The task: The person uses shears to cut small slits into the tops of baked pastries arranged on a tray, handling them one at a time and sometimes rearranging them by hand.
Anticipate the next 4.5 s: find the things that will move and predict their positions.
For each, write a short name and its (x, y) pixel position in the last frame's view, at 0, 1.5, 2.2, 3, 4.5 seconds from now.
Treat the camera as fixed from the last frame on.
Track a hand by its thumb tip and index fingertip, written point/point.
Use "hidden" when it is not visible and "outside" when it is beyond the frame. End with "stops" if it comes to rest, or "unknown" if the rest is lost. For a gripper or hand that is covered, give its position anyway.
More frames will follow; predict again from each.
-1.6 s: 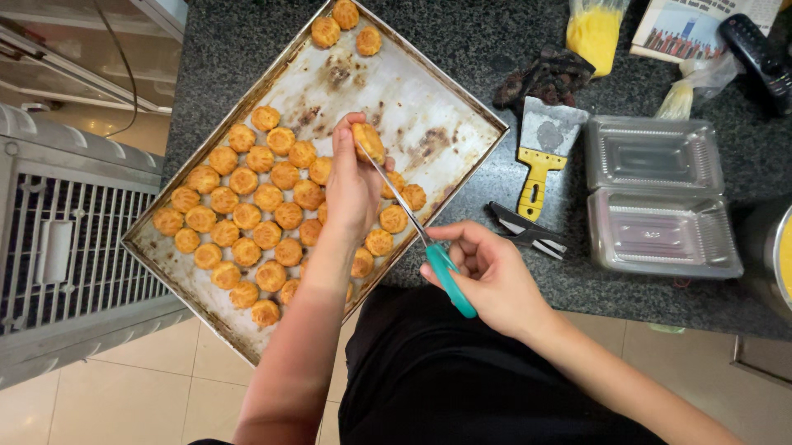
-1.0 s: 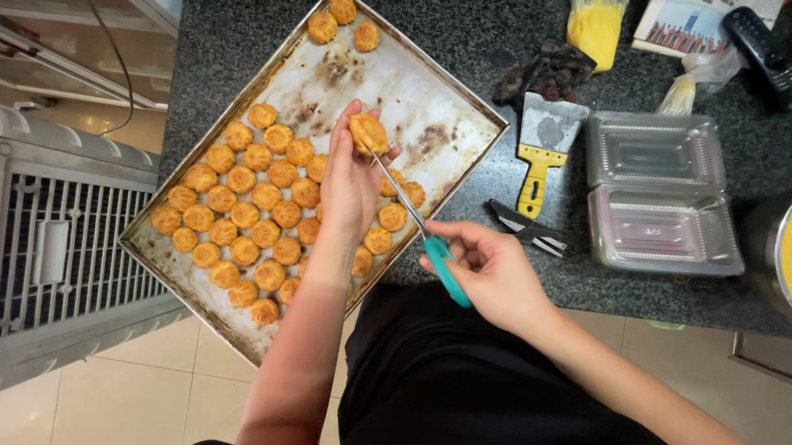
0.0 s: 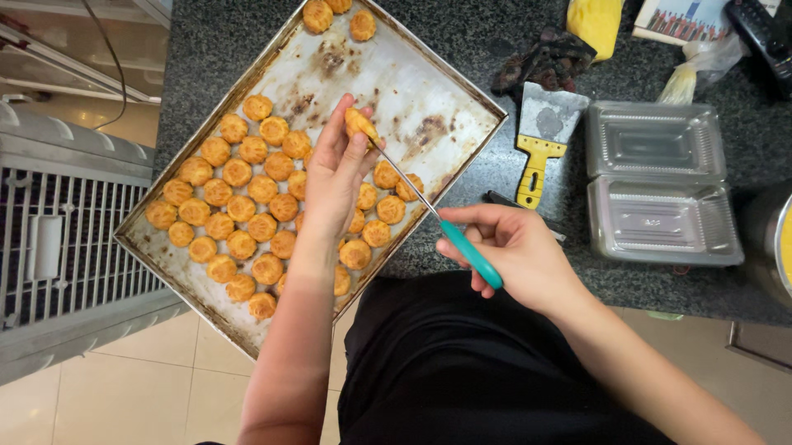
teal-handled scissors: (438, 218) (425, 214) (431, 205) (435, 201) (445, 205)
small golden pastry: (360, 125) (360, 124) (363, 120) (368, 116) (383, 126)
left hand: (360, 137)/(350, 98) (331, 127)/(346, 95) (335, 124)/(348, 94) (339, 126)/(350, 93) (355, 128)/(370, 98)
right hand: (443, 247)/(438, 218) (442, 257)/(435, 221) (444, 251)/(440, 211) (449, 245)/(443, 206) (461, 248)/(452, 210)

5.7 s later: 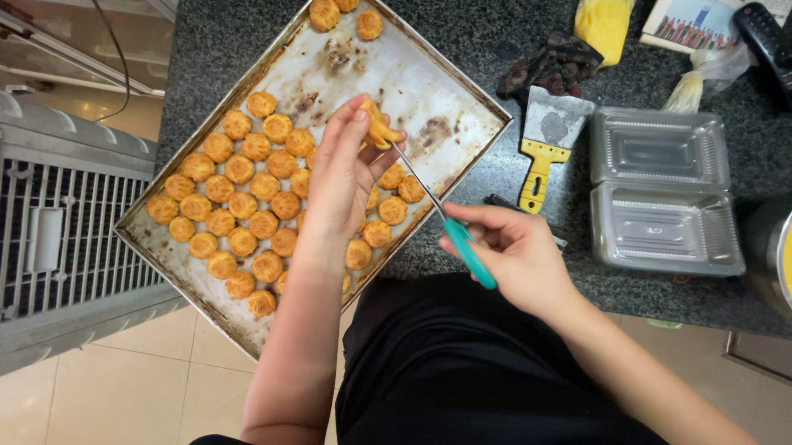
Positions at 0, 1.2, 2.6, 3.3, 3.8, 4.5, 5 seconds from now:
teal-handled scissors: (443, 216) (447, 198) (438, 212) (441, 216) (455, 216) (457, 204) (472, 182)
small golden pastry: (379, 125) (388, 136) (373, 143) (367, 142) (352, 135) (366, 130) (328, 112)
left hand: (358, 116)/(367, 99) (396, 165)/(380, 101) (385, 166)/(376, 120) (380, 163)/(368, 122) (364, 155)/(350, 111) (356, 147)/(369, 112) (332, 125)/(315, 93)
right hand: (454, 243)/(445, 208) (459, 213)/(450, 212) (449, 238)/(440, 221) (449, 244)/(441, 225) (468, 242)/(457, 225) (470, 226)/(457, 208) (472, 207)/(473, 189)

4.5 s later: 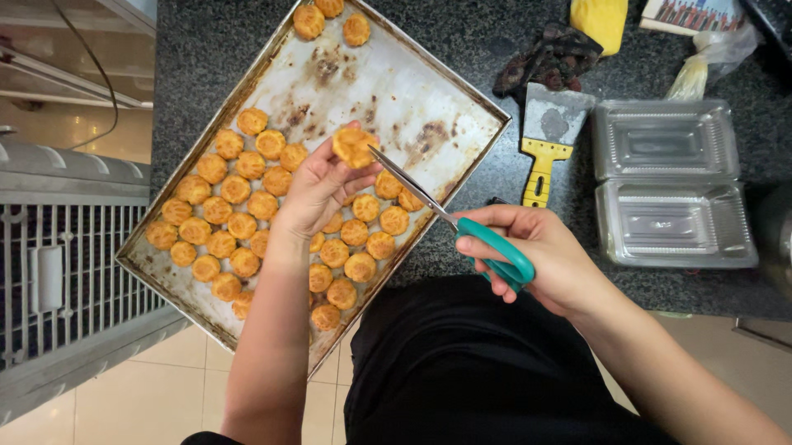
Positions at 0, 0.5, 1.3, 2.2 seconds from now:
teal-handled scissors: (450, 220) (465, 194) (447, 156) (438, 146)
small golden pastry: (354, 146) (315, 125) (374, 138) (437, 166)
left hand: (345, 165)/(356, 125) (320, 139)/(300, 107) (360, 146)/(367, 125) (413, 172)/(420, 154)
right hand: (465, 244)/(452, 223) (467, 221)/(466, 200) (461, 188)/(457, 160) (458, 176)/(458, 154)

